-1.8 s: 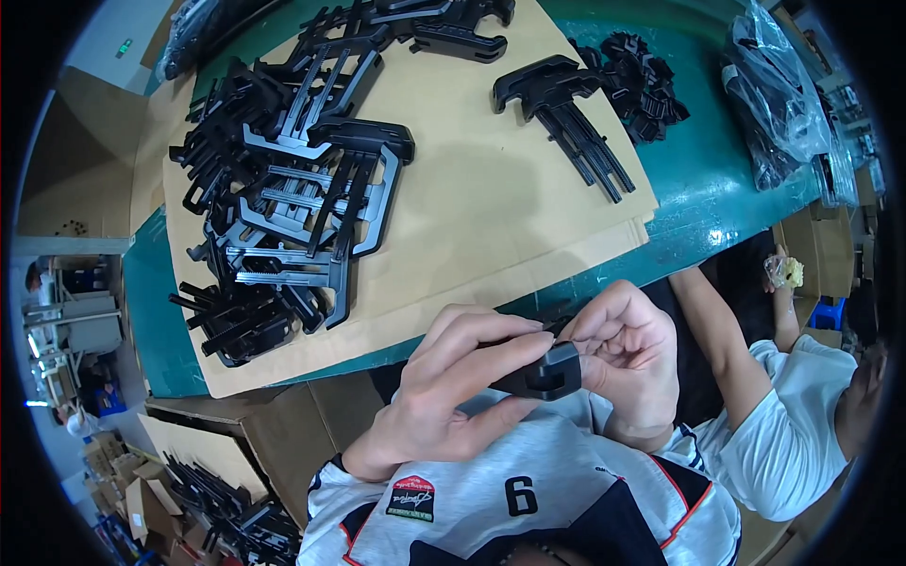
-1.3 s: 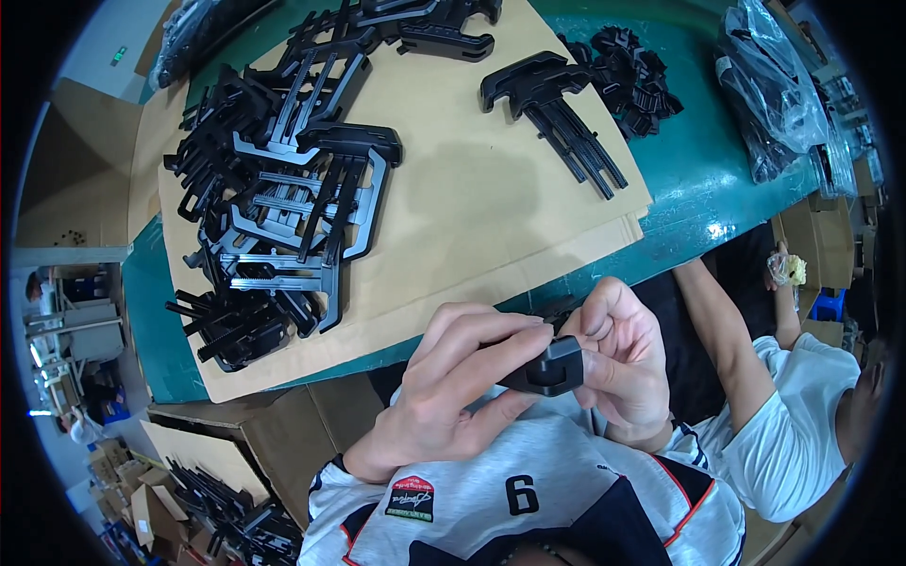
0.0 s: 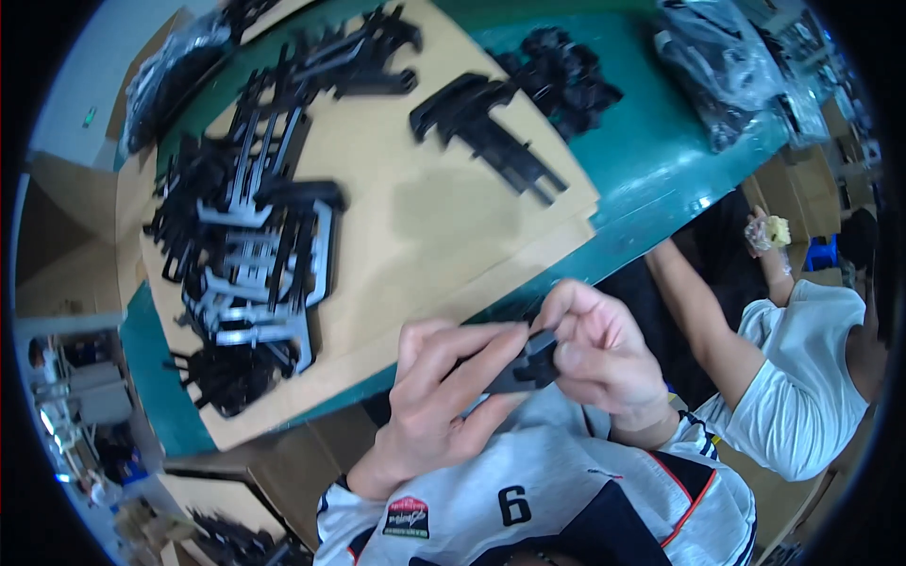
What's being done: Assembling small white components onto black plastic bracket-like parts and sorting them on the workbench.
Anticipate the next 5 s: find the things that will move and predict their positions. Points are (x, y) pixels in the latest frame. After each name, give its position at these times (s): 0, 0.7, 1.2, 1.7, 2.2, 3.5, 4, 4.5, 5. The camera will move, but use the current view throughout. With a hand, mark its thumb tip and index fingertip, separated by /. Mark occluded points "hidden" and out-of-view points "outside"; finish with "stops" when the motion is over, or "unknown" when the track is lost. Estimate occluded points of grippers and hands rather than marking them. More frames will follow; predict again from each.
black plastic pronged bracket: (524, 366) (520, 368) (539, 372) (548, 371) (540, 378) (480, 128) (460, 147) (461, 150) hidden
stack of black plastic brackets: (478, 126) (478, 126) (478, 126) (478, 126) (478, 126) (467, 122) (450, 144) (448, 149) (535, 65)
left hand: (523, 399)/(528, 344) (508, 387)/(516, 337) (534, 400)/(536, 343) (534, 395)/(539, 339) (534, 399)/(535, 343) (430, 298)/(411, 258) (425, 309)/(413, 271) (419, 308)/(413, 274) (417, 308)/(412, 277)
right hand: (547, 363)/(535, 328) (559, 358)/(546, 333) (573, 357)/(559, 324) (575, 354)/(554, 300) (582, 364)/(535, 315) (511, 167)/(517, 133) (493, 191)/(495, 148) (504, 187)/(498, 150) (574, 114)/(571, 73)

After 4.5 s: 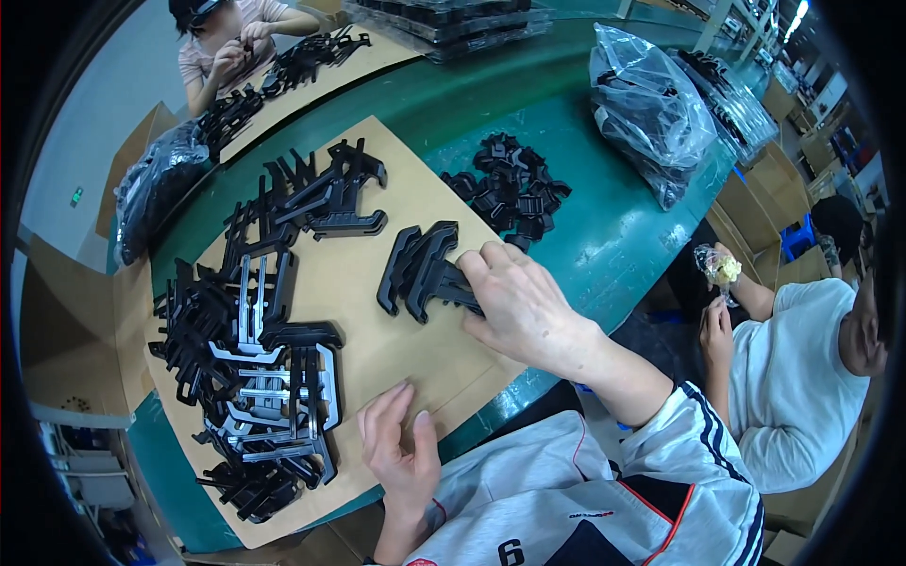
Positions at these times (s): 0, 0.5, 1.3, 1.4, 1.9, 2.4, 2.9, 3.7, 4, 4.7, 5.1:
stack of black plastic brackets: (429, 273) (497, 177) (566, 137) (566, 147) stops
black plastic pronged bracket: (347, 218) (347, 218) (347, 218) (347, 218) (358, 314) (406, 466) (467, 478) (492, 500) (490, 473) (503, 485) (498, 485)
small black plastic pad: hidden hidden hidden hidden hidden (549, 230) (549, 312) (503, 441) (532, 439) hidden hidden
left hand: (422, 419)/(412, 391) (420, 419)/(412, 393) (432, 412)/(422, 388) (437, 411)/(428, 387) (407, 418)/(356, 381) (397, 477)/(354, 429) (471, 500)/(450, 438) (501, 512)/(495, 470) (498, 481)/(480, 442) (512, 492)/(505, 460) (510, 493)/(503, 462)
right hand: (483, 303)/(473, 270) (537, 223)/(531, 183) (567, 168)/(576, 138) (507, 198)/(504, 163) (417, 345)/(403, 330) (550, 240)/(552, 228) (565, 317)/(563, 301) (521, 455)/(518, 441) (538, 452)/(541, 431) (532, 465)/(530, 439) (534, 466)/(526, 440)

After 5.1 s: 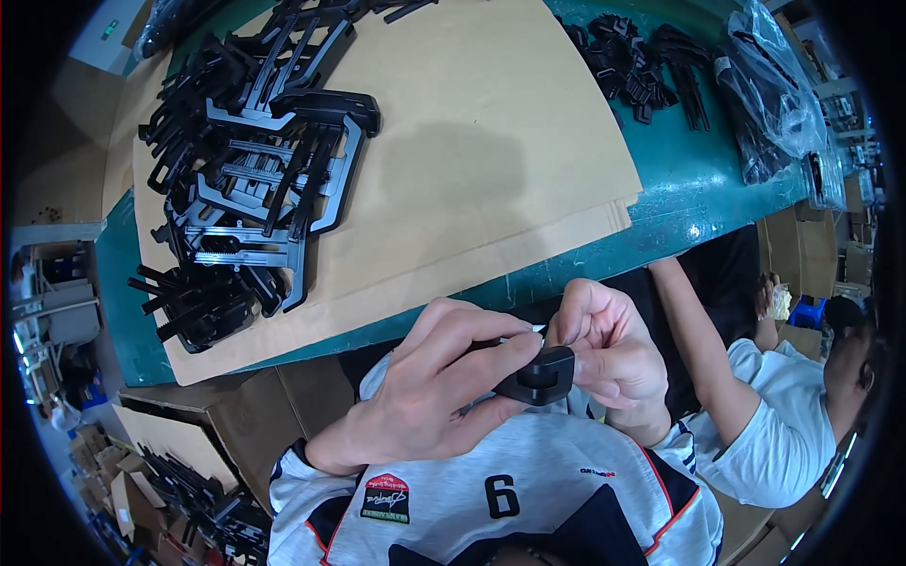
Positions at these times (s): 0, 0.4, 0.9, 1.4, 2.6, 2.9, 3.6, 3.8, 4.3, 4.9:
black plastic pronged bracket: (538, 375) (534, 367) (556, 361) (539, 364) (542, 386) (614, 380) (586, 365) (579, 366) (570, 370) (573, 381)
left hand: (518, 393)/(537, 346) (518, 386)/(534, 341) (535, 385)/(561, 339) (518, 390)/(536, 344) (521, 395)/(548, 344) (578, 392)/(601, 341) (566, 380)/(586, 338) (562, 384)/(576, 340) (562, 387)/(561, 342) (555, 389)/(563, 353)
right hand: (569, 366)/(569, 329) (572, 363)/(564, 322) (582, 362)/(558, 291) (566, 372)/(526, 310) (583, 366)/(553, 326) (610, 366)/(572, 328) (633, 354)/(592, 314) (619, 352)/(593, 304) (604, 360)/(582, 309) (588, 391)/(580, 332)

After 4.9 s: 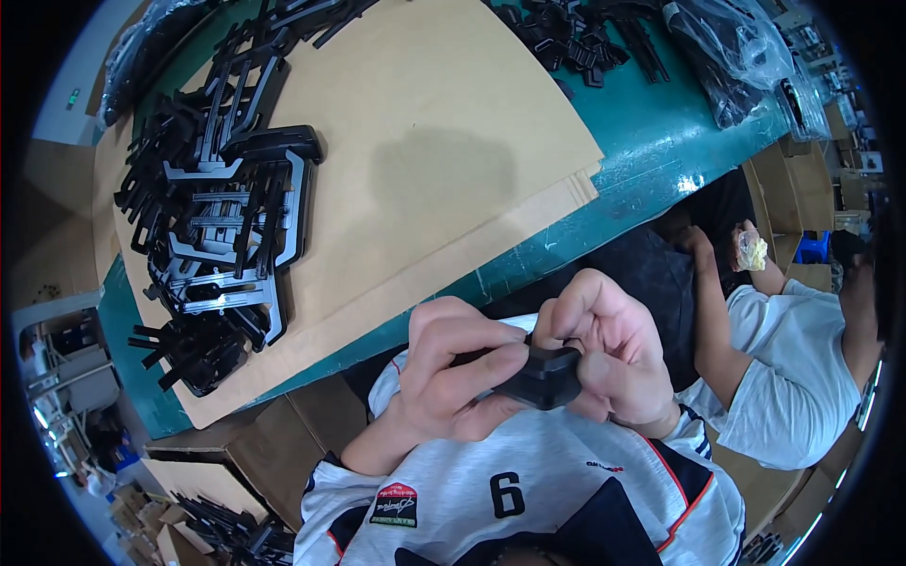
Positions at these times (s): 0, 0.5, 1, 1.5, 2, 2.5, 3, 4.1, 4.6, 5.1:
black plastic pronged bracket: (541, 375) (434, 287) (423, 318) (529, 363) (467, 367) (478, 384) (473, 379) (544, 367) (544, 352) (545, 350)
small black plastic pad: (593, 76) (593, 76) (609, 90) (576, 284) (496, 318) (513, 327) (512, 345) hidden hidden hidden
left hand: (538, 381)/(534, 344) (399, 301)/(406, 236) (368, 301)/(402, 250) (489, 364)/(536, 287) (439, 385)/(490, 323) (483, 431)/(479, 347) (485, 419)/(474, 329) (543, 395)/(540, 334) (542, 382)/(543, 323) (539, 378)/(554, 322)
right hand: (570, 379)/(552, 319) (530, 323)/(524, 316) (607, 102)/(623, 99) (554, 320)/(586, 263) (513, 337)/(506, 288) (520, 354)/(524, 315) (526, 351)/(522, 334) (565, 363)/(573, 318) (570, 338)/(565, 309) (581, 345)/(555, 308)

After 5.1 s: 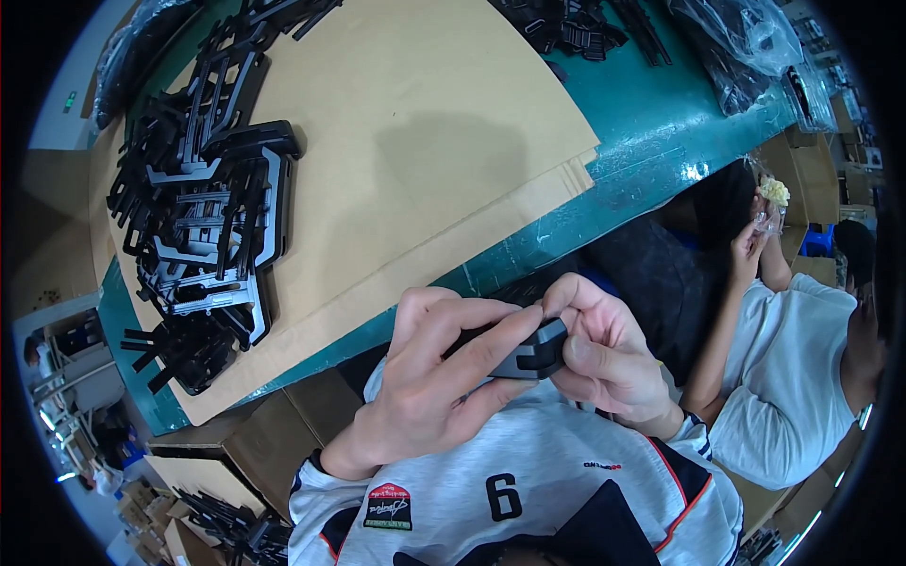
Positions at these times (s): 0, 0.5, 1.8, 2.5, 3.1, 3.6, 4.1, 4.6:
black plastic pronged bracket: (532, 351) (551, 360) (571, 326) (543, 353) (543, 290) (571, 275) (670, 114) (632, 13)
left hand: (526, 379)/(541, 322) (542, 383)/(551, 325) (564, 354)/(572, 289) (540, 365)/(537, 321) (545, 327)/(534, 258) (437, 279)/(477, 238) (444, 263)/(452, 237) (457, 267)/(459, 239)
right hand: (570, 346)/(543, 306) (588, 354)/(559, 302) (611, 319)/(588, 265) (584, 345)/(556, 292) (583, 339)/(562, 302) (605, 291)/(579, 275) (658, 161)/(662, 132) (638, 39)/(665, 32)

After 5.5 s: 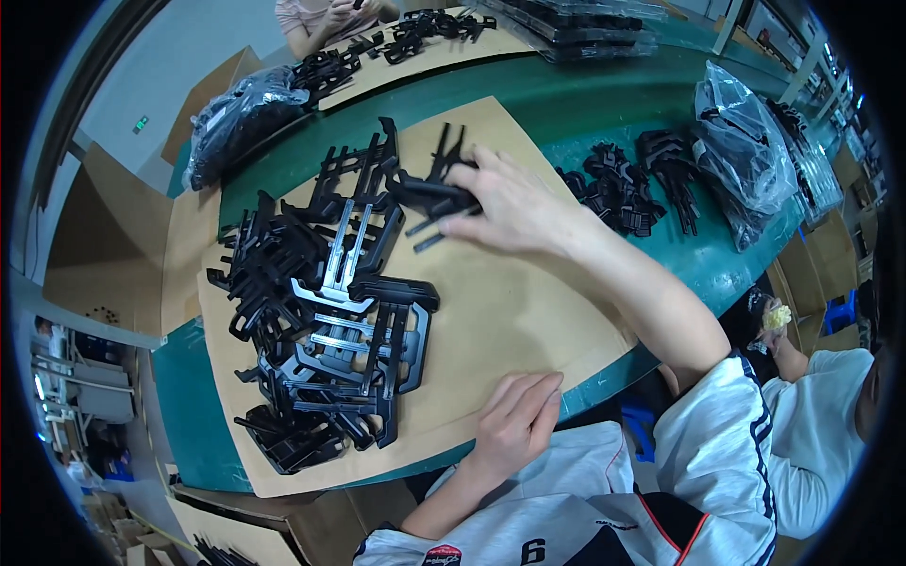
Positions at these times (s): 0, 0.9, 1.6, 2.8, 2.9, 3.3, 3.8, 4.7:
black plastic pronged bracket: (446, 195) (559, 454) (512, 421) (512, 420) (514, 421) (524, 424) (534, 423) (531, 418)
tangled pair of black brackets: (428, 195) (461, 213) stops
pile of small black pads: (614, 190) (614, 190) (600, 193) (597, 216) (599, 216) (610, 213) (621, 210) (621, 209)
left hand: (554, 396)/(561, 377) (560, 443)/(564, 386) (504, 411)/(519, 380) (503, 410)/(514, 383) (503, 411)/(514, 382) (512, 418)/(521, 384) (523, 420)/(532, 384) (520, 416)/(531, 384)
right hand: (458, 220)/(459, 181) (580, 431)/(566, 416) (584, 213)/(562, 177) (557, 178)/(551, 164) (566, 185)/(558, 172) (619, 255)/(589, 217) (625, 266)/(604, 238) (625, 151)/(614, 143)

